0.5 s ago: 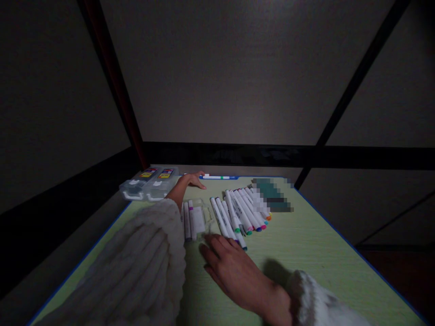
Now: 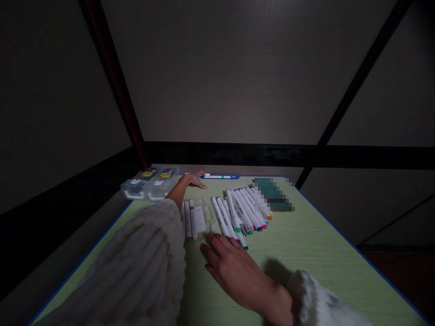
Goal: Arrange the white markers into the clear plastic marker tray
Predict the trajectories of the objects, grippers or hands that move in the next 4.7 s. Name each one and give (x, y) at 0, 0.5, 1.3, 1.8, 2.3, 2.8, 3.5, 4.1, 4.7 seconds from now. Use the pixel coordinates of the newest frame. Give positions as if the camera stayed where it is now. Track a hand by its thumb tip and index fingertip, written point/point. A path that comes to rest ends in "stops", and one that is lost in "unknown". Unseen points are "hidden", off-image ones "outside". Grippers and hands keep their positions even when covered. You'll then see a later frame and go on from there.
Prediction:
white marker with green band: (217, 177) (217, 177) (217, 177) (215, 180) (212, 183) (209, 186) (207, 188) stops

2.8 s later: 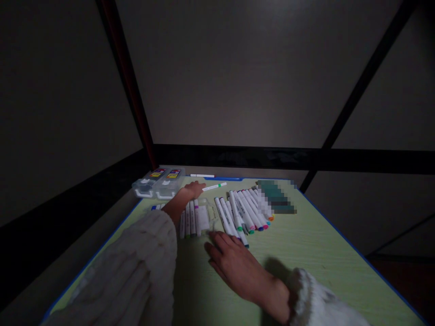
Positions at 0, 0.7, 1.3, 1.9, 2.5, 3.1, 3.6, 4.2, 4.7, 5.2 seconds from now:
white marker with green band: (213, 187) (211, 189) (209, 192) (208, 189) (203, 184) (208, 196) (202, 203) (203, 208) (203, 213) (200, 220)
left hand: (202, 192)/(204, 190) (200, 190)/(201, 189) (209, 192)/(205, 196) (206, 191)/(203, 194) (193, 192)/(195, 199) (198, 207)/(201, 215) (205, 217)/(207, 219) (210, 230)/(212, 229) (209, 228)/(211, 223) (200, 211)/(196, 198)
right hand: (212, 260)/(206, 249) (212, 262)/(206, 249) (213, 262)/(205, 248) (213, 263)/(205, 248) (212, 259)/(205, 246) (211, 258)/(208, 248) (209, 256)/(204, 242) (211, 256)/(201, 237) (210, 256)/(199, 243) (209, 259)/(199, 249)

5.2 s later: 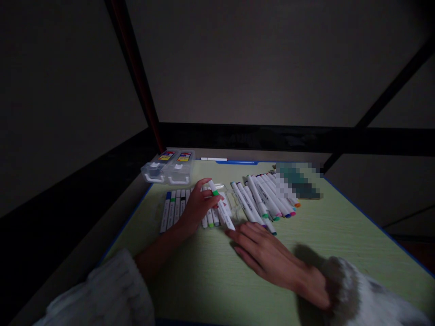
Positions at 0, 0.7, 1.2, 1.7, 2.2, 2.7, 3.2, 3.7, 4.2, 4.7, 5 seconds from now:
left hand: (222, 196)/(214, 182) (215, 189)/(207, 177) (215, 191)/(208, 178) (222, 196)/(218, 180) (222, 200)/(222, 184) (214, 201)/(225, 181) (213, 202)/(225, 183) (213, 202)/(225, 185) (214, 201)/(226, 187) stops

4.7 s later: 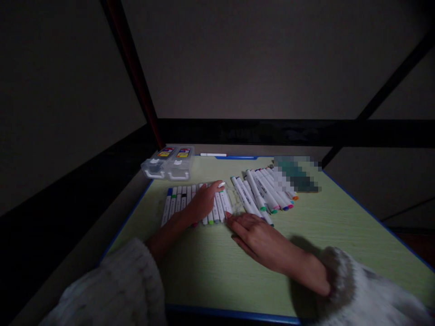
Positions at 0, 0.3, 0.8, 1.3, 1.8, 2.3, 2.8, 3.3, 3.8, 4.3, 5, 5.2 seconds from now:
left hand: (213, 196)/(225, 185) (213, 196)/(224, 184) (213, 195)/(224, 188) (215, 193)/(223, 189) (214, 193)/(223, 185) (214, 186)/(223, 180) (217, 170)/(223, 164) (207, 160)/(210, 154) (215, 161)/(211, 156) stops

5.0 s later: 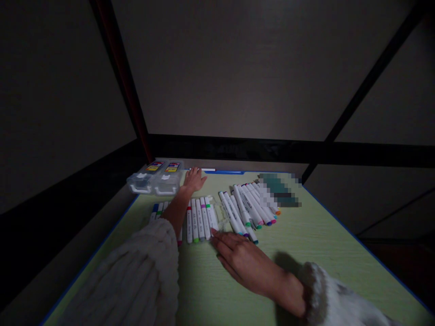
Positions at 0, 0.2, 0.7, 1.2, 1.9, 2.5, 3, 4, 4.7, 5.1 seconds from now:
white marker with dark red tip: (203, 169) (202, 170) (203, 170) (203, 171) (204, 175) (207, 173) (211, 183) (209, 191) (210, 198) (209, 203)
left hand: (206, 177)/(201, 170) (206, 177)/(201, 170) (206, 177)/(201, 170) (205, 177)/(202, 171) (201, 176)/(202, 175) (205, 176)/(205, 175) (206, 185)/(206, 183) (200, 193)/(199, 189) stops
right hand: (222, 255)/(209, 241) (222, 255)/(209, 241) (223, 255)/(209, 241) (223, 254)/(209, 240) (222, 255)/(208, 241) (223, 255)/(209, 241) (222, 254)/(209, 240) (222, 257)/(209, 241) (221, 257)/(209, 241) (221, 256)/(211, 250)

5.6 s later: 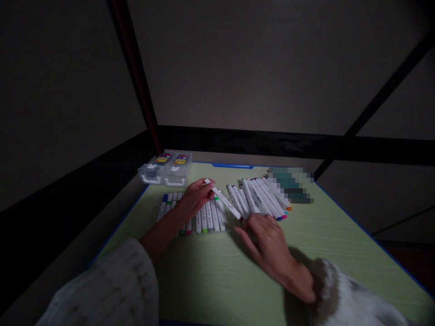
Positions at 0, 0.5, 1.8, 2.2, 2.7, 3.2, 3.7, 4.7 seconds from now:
white marker with dark red tip: (224, 199) (226, 203) (226, 210) stops
left hand: (216, 184)/(213, 184) (219, 186)/(220, 185) (223, 193)/(220, 187) (222, 196)/(216, 192) (219, 198)/(219, 193) (216, 198)/(220, 190) (216, 198)/(221, 191) (216, 199)/(223, 193)
right hand: (239, 229)/(243, 235) (240, 228)/(244, 239) (235, 236)/(238, 244) (232, 240)/(228, 237) (234, 239)/(222, 227) (232, 235)/(224, 225) (232, 232)/(224, 223) (230, 229)/(224, 222)

